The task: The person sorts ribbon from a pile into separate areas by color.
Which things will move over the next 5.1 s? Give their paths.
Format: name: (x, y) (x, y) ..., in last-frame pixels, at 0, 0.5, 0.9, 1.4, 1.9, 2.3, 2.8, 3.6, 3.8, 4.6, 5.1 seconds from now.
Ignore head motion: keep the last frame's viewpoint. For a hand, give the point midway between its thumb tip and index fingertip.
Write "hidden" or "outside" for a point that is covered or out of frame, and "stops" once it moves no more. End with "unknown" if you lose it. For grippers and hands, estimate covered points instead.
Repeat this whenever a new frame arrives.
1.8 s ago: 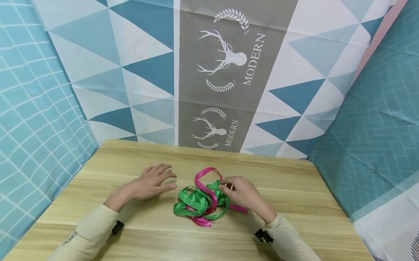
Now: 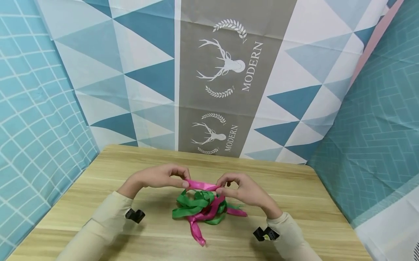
pink satin ribbon: (204, 187) (203, 170) (204, 161) (209, 153) (211, 154) (212, 150) (211, 147) (210, 155) (210, 155) stops
left hand: (183, 188) (168, 169) (151, 157) (142, 151) (131, 152) (129, 145) (129, 140) (139, 147) (137, 149) unknown
right hand: (213, 192) (230, 177) (247, 168) (268, 158) (284, 158) (288, 154) (286, 153) (275, 162) (274, 164) (275, 166) (275, 161)

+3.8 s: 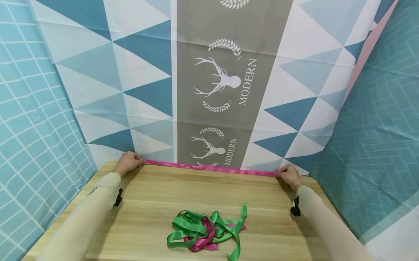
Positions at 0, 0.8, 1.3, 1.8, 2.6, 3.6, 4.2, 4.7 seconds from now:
pink satin ribbon: (206, 236) (206, 236) (206, 236) (206, 236) (206, 230) (212, 187) (212, 186) (214, 173)
right hand: (275, 176) (276, 178) (275, 173) (236, 209) (210, 223) (221, 185) (229, 182) (250, 170)

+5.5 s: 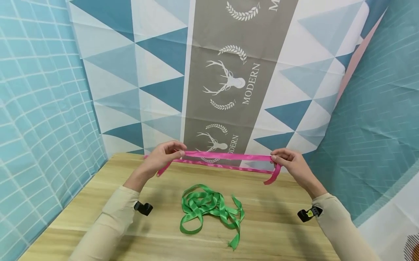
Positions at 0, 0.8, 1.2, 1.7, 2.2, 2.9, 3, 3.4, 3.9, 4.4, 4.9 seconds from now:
pink satin ribbon: (223, 156) (222, 160) (222, 160) (222, 162) (222, 162) (217, 163) (216, 163) (213, 165) (213, 169) stops
left hand: (180, 152) (164, 156) (157, 152) (158, 155) (154, 154) (147, 152) (147, 152) (144, 156) (145, 159) (144, 160) (154, 154)
right hand: (270, 157) (272, 160) (274, 162) (276, 165) (277, 169) (273, 173) (273, 174) (273, 173) (268, 177) (268, 174) (275, 168)

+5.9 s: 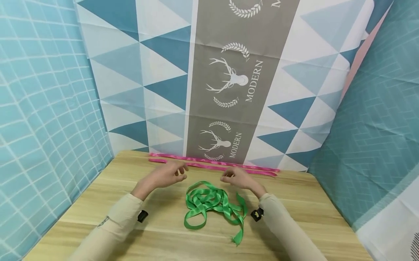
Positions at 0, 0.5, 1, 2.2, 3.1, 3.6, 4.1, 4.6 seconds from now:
long green satin ribbon: (215, 201) (211, 198) (202, 178) (206, 154) (218, 150) (216, 156) (214, 164) (212, 173)
left hand: (183, 176) (183, 180) (190, 178) (172, 156) (143, 140) (130, 140) (127, 148) (125, 157)
right hand: (218, 180) (200, 188) (194, 174) (231, 153) (269, 156) (282, 164) (284, 175) (284, 183)

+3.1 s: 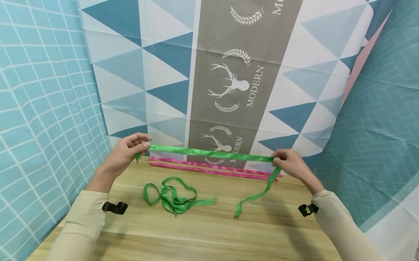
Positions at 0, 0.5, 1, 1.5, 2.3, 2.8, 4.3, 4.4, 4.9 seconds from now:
long green satin ribbon: (219, 154) (217, 159) (215, 167) (212, 176) (215, 183) stops
left hand: (144, 144) (131, 144) (128, 151) (126, 161) (129, 170) (129, 168) (134, 162) (135, 159) (162, 164)
right hand: (270, 160) (283, 169) (285, 180) (285, 187) (295, 196) (296, 192) (308, 190) (309, 185) (256, 175)

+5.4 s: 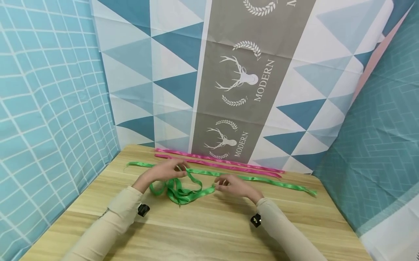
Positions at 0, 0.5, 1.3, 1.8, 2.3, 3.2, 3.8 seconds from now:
green satin ribbon: (181, 194) (187, 198) (199, 195) (207, 186) (213, 177) (235, 172) (237, 169)
left hand: (183, 173) (188, 184) (201, 201) (198, 193) (193, 182) (178, 166) (162, 157)
right hand: (211, 187) (202, 198) (212, 197) (226, 180) (247, 170) (302, 173) (311, 178)

